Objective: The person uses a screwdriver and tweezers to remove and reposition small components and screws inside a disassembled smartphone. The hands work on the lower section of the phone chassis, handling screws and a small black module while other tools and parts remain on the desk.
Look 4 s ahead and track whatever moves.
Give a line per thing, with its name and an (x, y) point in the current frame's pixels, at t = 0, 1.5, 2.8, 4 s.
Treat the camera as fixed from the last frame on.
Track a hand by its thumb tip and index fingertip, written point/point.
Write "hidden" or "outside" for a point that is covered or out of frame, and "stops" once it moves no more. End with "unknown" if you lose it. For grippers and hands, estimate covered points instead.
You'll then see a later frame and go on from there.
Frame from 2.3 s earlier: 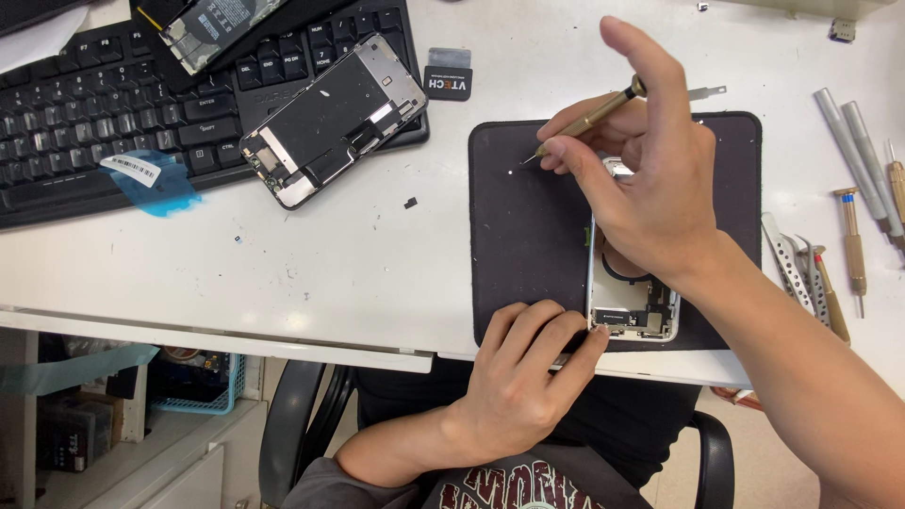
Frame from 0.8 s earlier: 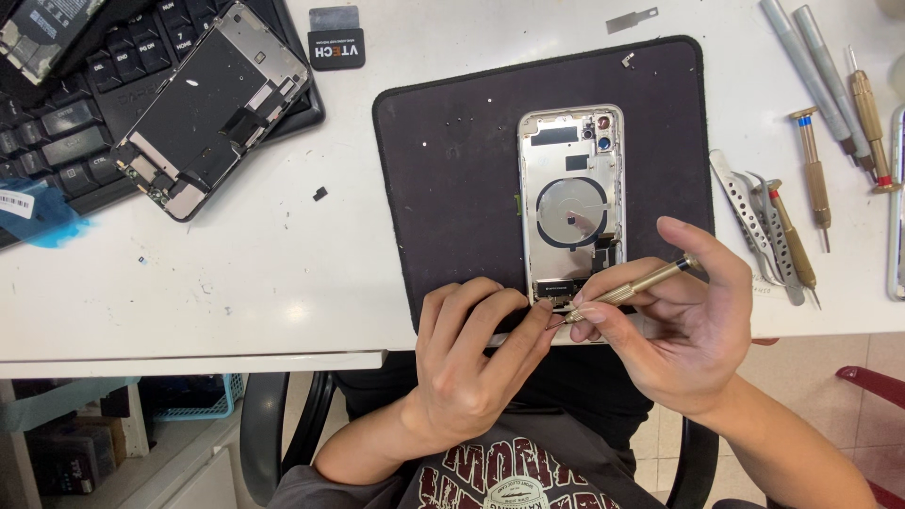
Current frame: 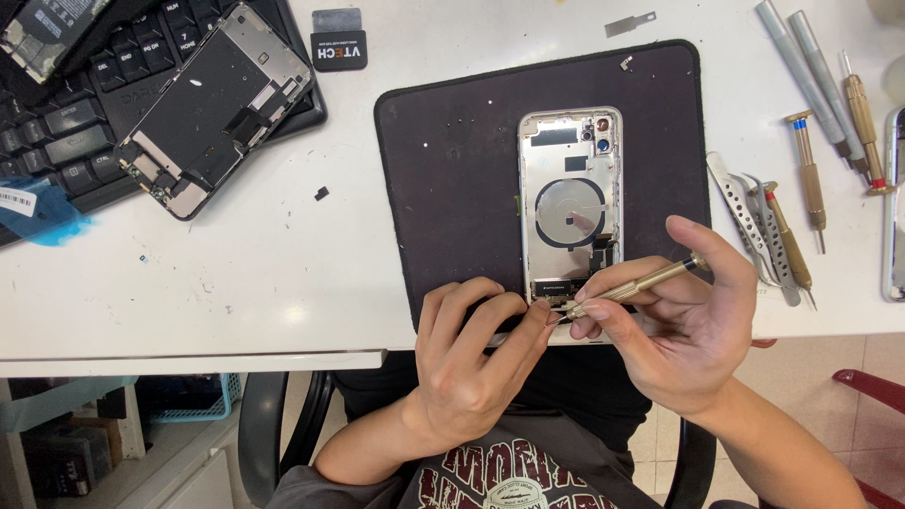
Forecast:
gold precision screwdriver with black cap: (635, 287) (601, 304) (537, 306) hidden
left hand: (554, 324)/(543, 303) (546, 323)/(539, 303) (535, 333)/(535, 306) (531, 339)/(530, 316)
right hand: (602, 297)/(674, 218) (574, 312)/(631, 266) (561, 335)/(546, 322) (584, 342)/(537, 292)

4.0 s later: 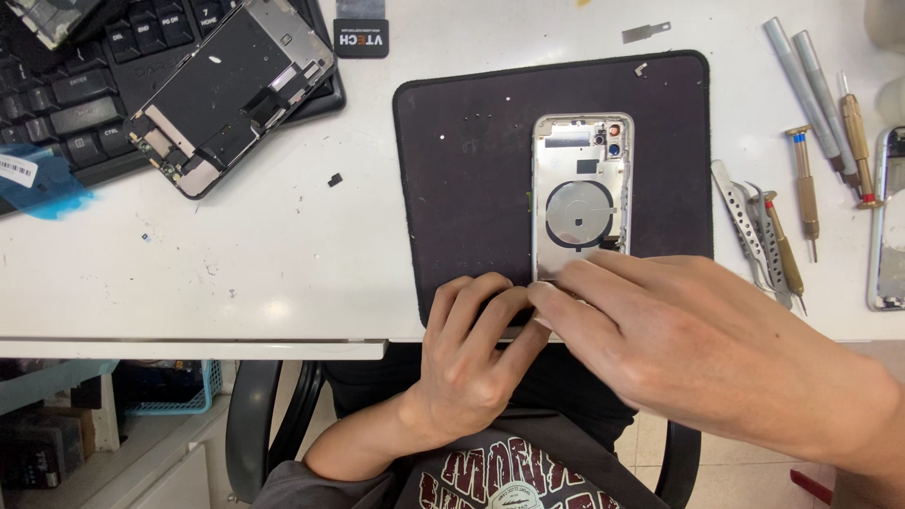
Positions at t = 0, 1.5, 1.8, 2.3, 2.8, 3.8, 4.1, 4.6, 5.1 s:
gold precision screwdriver with black cap: hidden (634, 365) (630, 371) (639, 377) (640, 377) (868, 384) (750, 211) (512, 96) (539, 102)
left hand: (541, 334)/(542, 311) (564, 334)/(592, 297) (562, 337)/(589, 299) (563, 335)/(591, 299) (588, 328)/(611, 286) (511, 308)/(508, 292) (476, 289)/(470, 274) (470, 287)/(459, 273) (473, 281)/(463, 261)
right hand: (596, 337)/(552, 286) (624, 326)/(623, 304) (620, 327)/(626, 309) (628, 333)/(627, 308) (631, 334)/(634, 303) outside/(813, 322) (692, 219)/(683, 204) (476, 115)/(512, 43) (507, 121)/(548, 51)

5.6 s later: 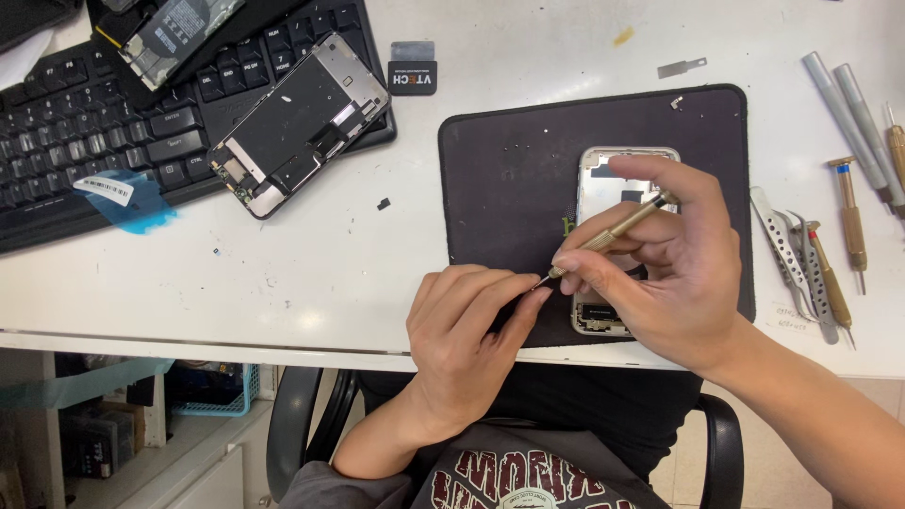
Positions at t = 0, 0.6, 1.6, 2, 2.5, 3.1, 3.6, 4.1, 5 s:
gold precision screwdriver with black cap: (611, 235) (608, 238) (605, 242) (636, 275) (625, 329) (617, 333) (588, 326) (601, 336) (604, 346)
left hand: (544, 292)/(530, 279) (531, 291)/(524, 286) (534, 295)/(525, 287) (549, 305)/(535, 274) (577, 340)/(570, 291) (575, 341)/(570, 295) (574, 341)/(566, 303) (570, 346)/(566, 299) (567, 349)/(574, 312)
right hand: (575, 252)/(617, 169) (578, 254)/(614, 172) (570, 260)/(604, 177) (592, 299)/(655, 216) (596, 342)/(642, 297) (598, 355)/(602, 339) (607, 342)/(610, 319) (594, 362)/(597, 353) (602, 379)/(595, 364)

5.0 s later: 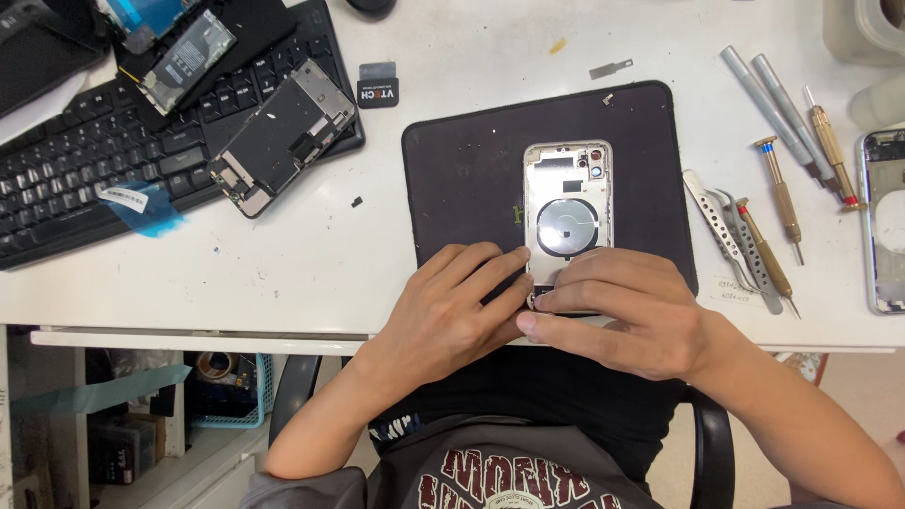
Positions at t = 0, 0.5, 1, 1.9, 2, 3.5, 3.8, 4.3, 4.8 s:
gold precision screwdriver with black cap: (534, 303) (522, 202) (509, 104) (568, 210) (566, 210) (560, 217) (560, 218) (595, 292) (579, 287)
left hand: (521, 320)/(522, 283) (530, 318)/(521, 276) (533, 314)/(524, 275) (494, 250)/(480, 237) (494, 252)/(482, 242) (491, 259)/(484, 252) (494, 258)/(486, 247) (520, 310)/(524, 288) (516, 310)/(531, 291)
right hand: (538, 336)/(523, 316) (527, 316)/(538, 284) (483, 115)/(491, 59) (557, 219)/(576, 145) (553, 221)/(573, 148) (549, 225)/(562, 162) (551, 225)/(564, 161) (585, 302)/(604, 264) (570, 305)/(583, 253)

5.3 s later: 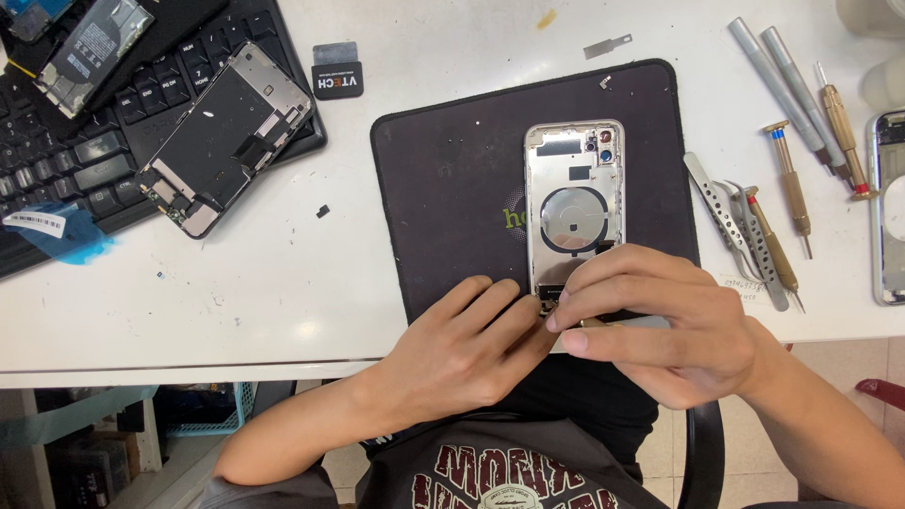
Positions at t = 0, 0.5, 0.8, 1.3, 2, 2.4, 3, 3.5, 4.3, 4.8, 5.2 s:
gold precision screwdriver with black cap: (571, 321) (550, 309) (551, 305) (551, 311) (671, 339) (681, 282) (628, 341) (626, 343) (751, 308) (681, 370) (665, 367)
left hand: (532, 340)/(550, 317) (529, 342)/(543, 316) (528, 344)/(551, 311) (527, 346)/(548, 310) (527, 346)/(553, 309) (567, 333)/(600, 293) (583, 327)/(611, 285) (599, 324)/(620, 288) (596, 323)/(613, 286) stops
right hand: (589, 338)/(569, 329) (584, 341)/(567, 315) (573, 333)/(572, 312) (576, 344)/(568, 321) (671, 346)/(732, 312) (671, 289)/(672, 252) (632, 341)/(622, 315) (629, 333)/(624, 309) (801, 304)/(753, 303) (649, 349)/(675, 328) (681, 368)/(635, 325)

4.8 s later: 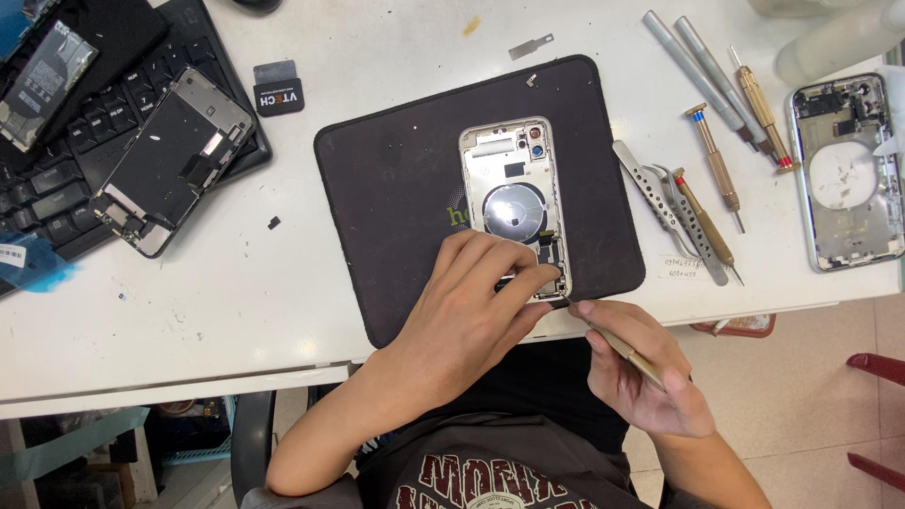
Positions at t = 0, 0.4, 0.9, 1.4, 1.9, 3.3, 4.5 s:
gold precision screwdriver with black cap: (626, 352) (619, 352) (660, 355) (647, 330) (650, 328) (477, 105) (680, 249)
left hand: (544, 314)/(552, 276) (544, 315)/(553, 282) (553, 314)/(549, 285) (547, 316)/(553, 289) (528, 326)/(545, 283) (510, 330)/(528, 283) (509, 327)/(537, 279)
right hand: (598, 335)/(617, 312) (633, 351)/(589, 313) (621, 330)/(683, 343) (616, 313)/(674, 326) (618, 313)/(679, 325) (456, 111)/(478, 58) (663, 234)/(738, 187)

